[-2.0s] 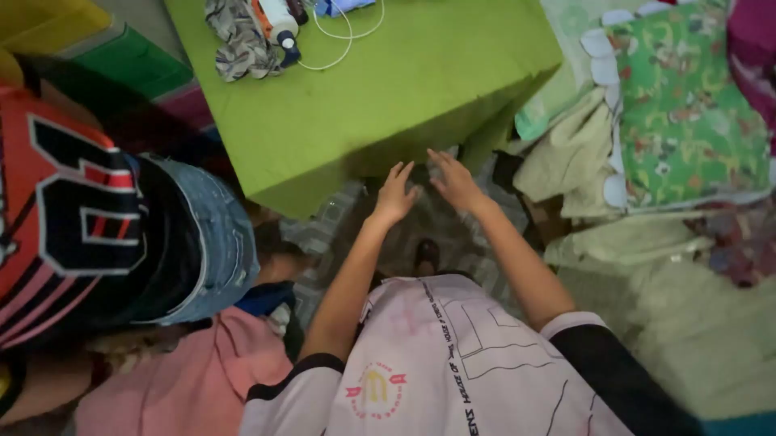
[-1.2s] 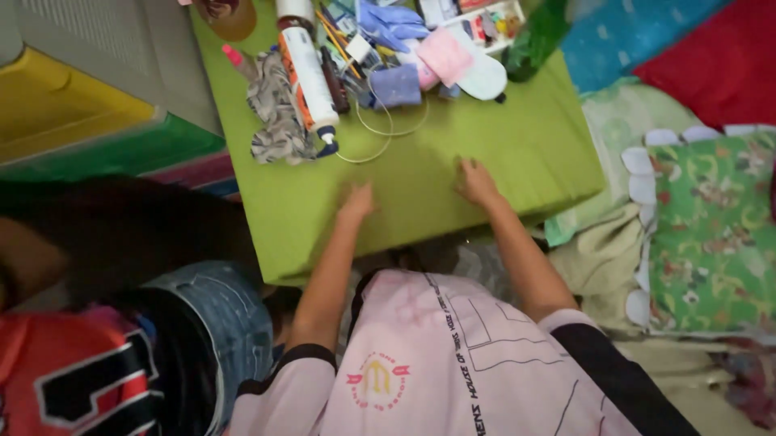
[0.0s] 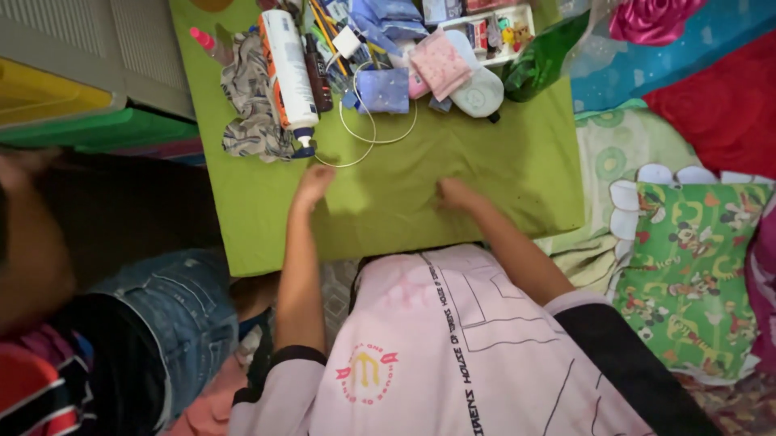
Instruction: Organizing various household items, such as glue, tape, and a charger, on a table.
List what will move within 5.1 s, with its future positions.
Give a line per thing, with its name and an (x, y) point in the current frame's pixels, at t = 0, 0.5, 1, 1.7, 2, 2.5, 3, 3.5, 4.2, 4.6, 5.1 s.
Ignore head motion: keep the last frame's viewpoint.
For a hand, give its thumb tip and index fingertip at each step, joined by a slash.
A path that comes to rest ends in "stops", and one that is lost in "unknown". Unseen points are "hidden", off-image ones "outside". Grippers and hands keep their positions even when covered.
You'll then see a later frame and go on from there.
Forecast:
white pump lotion bottle: (289, 73) (285, 68) (245, 117) (230, 62) (248, 85) (262, 30) (323, 22) (332, 23) (332, 23) (332, 23) outside
tall maroon cylindrical can: hidden hidden hidden hidden hidden hidden outside outside outside (247, 102) (243, 122)
left hand: (334, 170)/(331, 168) (327, 154)/(313, 131) (170, 77)/(172, 85) (192, 48)/(190, 56) (191, 31)/(189, 43) (211, 15)/(210, 22) (327, 109)/(323, 92) outside (163, 7)/(156, 7) (255, 133)/(248, 125) (261, 147)/(244, 142)
right hand: (437, 206)/(440, 189) (433, 204)/(437, 188) (433, 202)/(436, 190) (436, 200)/(441, 191) (438, 199)/(441, 193) (441, 188)/(446, 185) (442, 189)/(446, 186) (447, 195)/(460, 188) (422, 180)/(421, 171) (330, 128)/(311, 109) (255, 20)/(267, 2)

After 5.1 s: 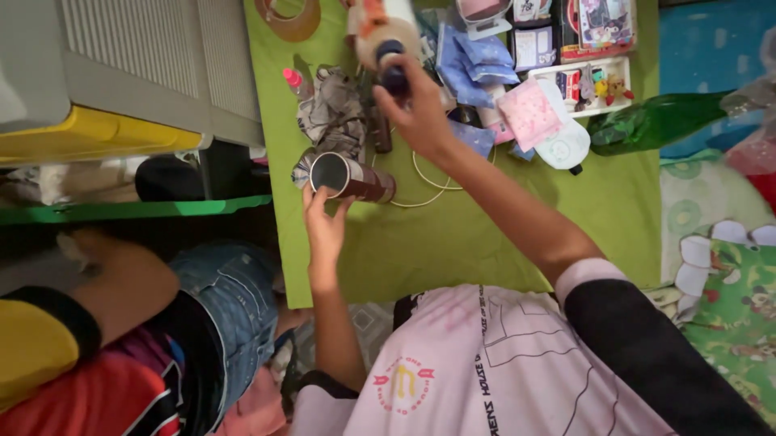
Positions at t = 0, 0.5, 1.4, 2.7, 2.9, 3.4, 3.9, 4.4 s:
white pump lotion bottle: (386, 30) (261, 32) (265, 49) stops
tall maroon cylindrical can: (347, 179) (354, 178) (351, 176) (360, 176) (364, 176) (367, 201) stops
packaged blue pen: hidden hidden (430, 54) (431, 74) (446, 69) (407, 130) (283, 216) hidden
left hand: (352, 197)/(337, 192) (362, 199)/(352, 196) (366, 197)/(345, 198) (375, 195)/(357, 198) (380, 194)/(361, 197) (361, 203)/(356, 192) (298, 214)/(291, 211) (386, 202)/(332, 177)
right hand: (376, 86)/(389, 68) outside/(250, 28) (375, 64)/(374, 51) (434, 94)/(443, 91) (443, 80)/(460, 76) (430, 197)/(408, 152) (420, 224)/(394, 217) (448, 209)/(431, 195)

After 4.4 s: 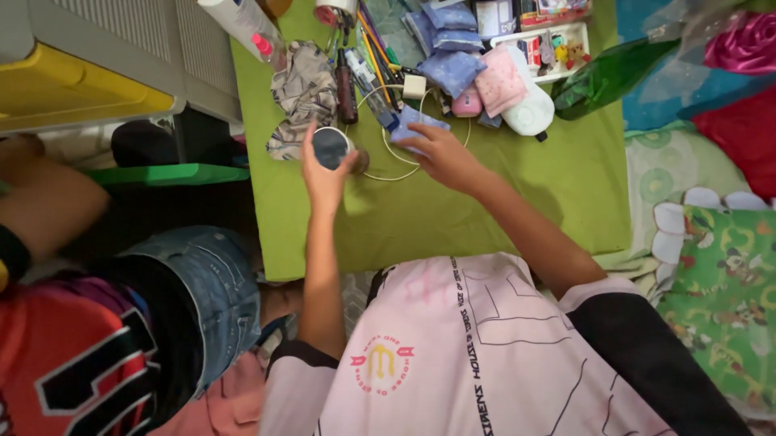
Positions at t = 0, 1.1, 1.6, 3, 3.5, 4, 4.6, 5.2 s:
packaged blue pen: (378, 103) (385, 112) (412, 85) (387, 180) (386, 207) (386, 207) (380, 201) (386, 128)
packaged blue pen: hidden (372, 86) (372, 86) (351, 142) (337, 154) hidden hidden hidden
left hand: (357, 152)/(303, 124) (342, 154)/(301, 131) (346, 152)/(307, 130) (352, 163)/(314, 139) stops
right hand: (417, 158)/(399, 142) (399, 136)/(393, 129) (433, 86)/(428, 67) (389, 102)/(395, 96) (354, 152)/(342, 142) (392, 162)/(383, 161) (404, 175)/(393, 171) (387, 124)/(384, 113)

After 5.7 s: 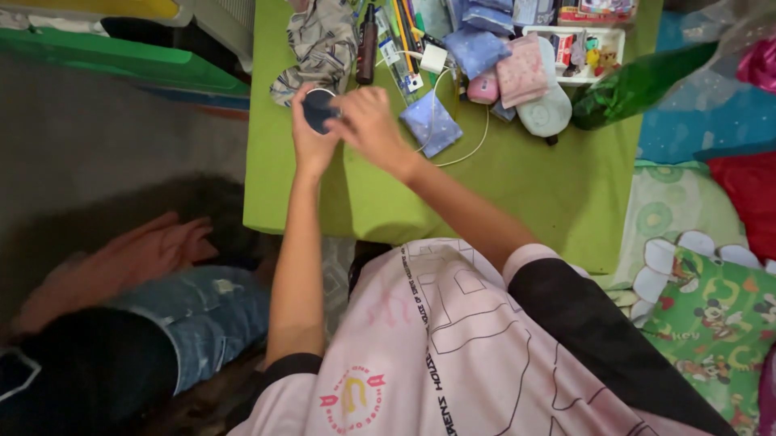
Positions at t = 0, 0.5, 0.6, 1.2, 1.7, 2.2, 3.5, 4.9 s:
packaged blue pen: (395, 58) (395, 58) (401, 59) (399, 54) (350, 114) (349, 126) hidden hidden
pen pack with red-and-white label: hidden hidden hidden hidden hidden hidden (408, 26) (323, 122)
right hand: (327, 129)/(332, 108) (411, 109)/(408, 103) (411, 109)/(412, 110) (405, 78)/(404, 91) (378, 127)/(377, 110) (349, 104)/(357, 105) (411, 82)/(408, 73) (340, 129)/(336, 119)

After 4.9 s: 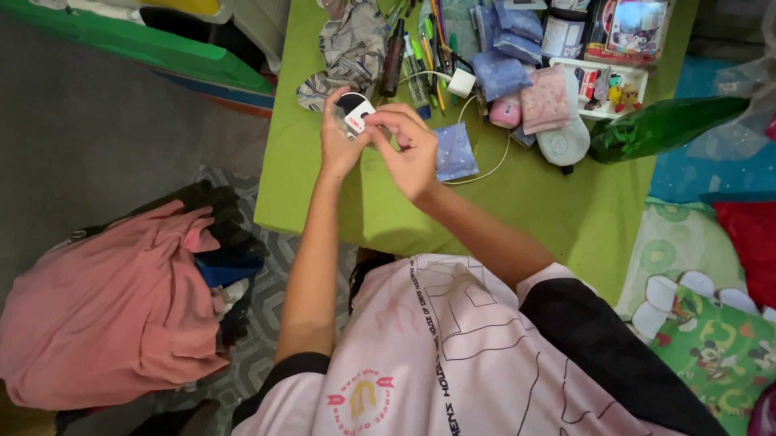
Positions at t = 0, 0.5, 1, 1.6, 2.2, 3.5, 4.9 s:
pen pack with red-and-white label: (355, 120) (383, 108) hidden hidden hidden hidden hidden
packaged blue pen: (415, 82) (415, 82) (415, 82) (418, 85) (409, 104) hidden hidden
left hand: (372, 128)/(348, 87) (380, 125)/(348, 87) (378, 123)/(346, 86) (376, 119)/(345, 84) (374, 121)/(343, 86) (376, 122)/(346, 86) (346, 115)/(345, 86)
right hand: (370, 129)/(369, 117) (405, 119)/(409, 108) (425, 66)/(420, 57) (429, 136)/(427, 123) (441, 115)/(441, 107) (399, 111)/(399, 81) (463, 39)/(473, 18)

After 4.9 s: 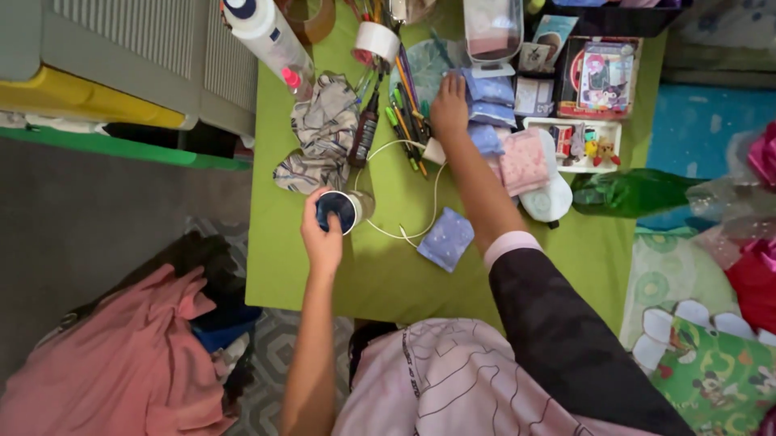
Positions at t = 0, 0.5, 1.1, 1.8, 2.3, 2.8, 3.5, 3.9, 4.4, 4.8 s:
tall maroon cylindrical can: (341, 212) (345, 210) (359, 228) (386, 252) (379, 249) (366, 235) (317, 231) (318, 232) (314, 232) (320, 234)
blue pad packet: (485, 139) (485, 139) (485, 139) (485, 139) (485, 139) (485, 139) (460, 124) (507, 124) (506, 133) (506, 133)
packaged blue pen: hidden (435, 104) (383, 185) (436, 220) (426, 296) hidden hidden hidden hidden hidden
left hand: (330, 216)/(325, 190) (334, 213)/(329, 188) (369, 234)/(351, 201) (389, 271)/(390, 244) (396, 264)/(378, 239) (384, 245)/(357, 218) (339, 239)/(300, 219) (339, 241)/(302, 223) (336, 241)/(296, 223) (344, 242)/(306, 226)
right hand: (437, 99)/(444, 79) (447, 104)/(441, 86) (406, 167)/(412, 131) (434, 199)/(429, 192) (401, 269)/(397, 264) (385, 218)/(376, 213) (466, 163)/(469, 138) (509, 141)/(536, 117) (429, 206)/(423, 185) (427, 210)/(423, 190)

